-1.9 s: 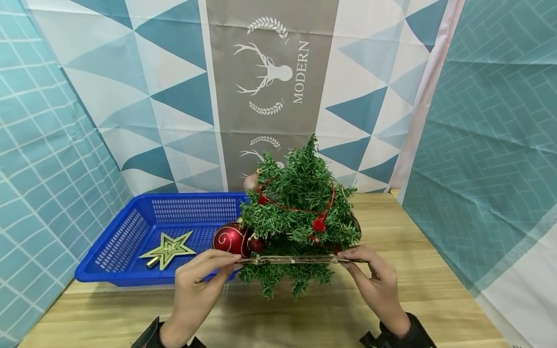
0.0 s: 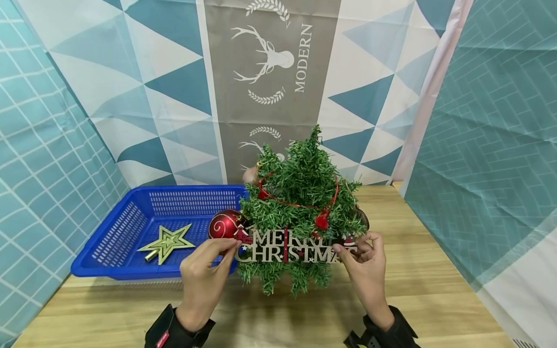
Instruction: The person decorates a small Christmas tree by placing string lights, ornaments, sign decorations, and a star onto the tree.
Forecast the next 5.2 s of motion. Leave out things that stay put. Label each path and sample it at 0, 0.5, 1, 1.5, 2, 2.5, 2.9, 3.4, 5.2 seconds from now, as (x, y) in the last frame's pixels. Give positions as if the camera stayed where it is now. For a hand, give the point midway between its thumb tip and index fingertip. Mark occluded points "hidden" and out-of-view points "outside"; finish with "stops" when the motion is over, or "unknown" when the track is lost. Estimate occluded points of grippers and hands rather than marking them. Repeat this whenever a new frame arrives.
left hand: (228, 250) (189, 251) (218, 297) (274, 303) (279, 301) (279, 298) (280, 303) outside unknown
right hand: (347, 248) (356, 256) (324, 290) (298, 304) (298, 304) (297, 301) (296, 299) (299, 306) (310, 316)

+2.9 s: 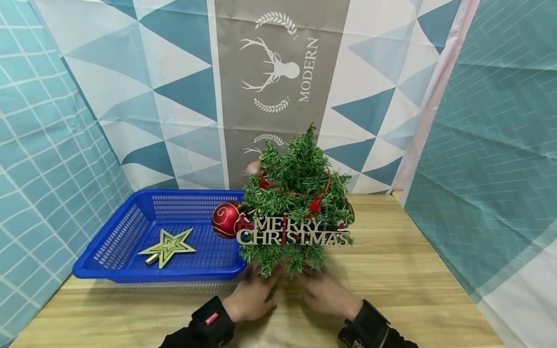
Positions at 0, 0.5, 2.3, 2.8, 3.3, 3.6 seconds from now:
gold star tree topper: (169, 246) (169, 246) (169, 246) (163, 209) (175, 156) (213, 106)
left hand: (276, 289) (230, 333) unknown
right hand: (291, 286) (294, 291) (303, 300) (298, 305) (307, 269) (297, 187)

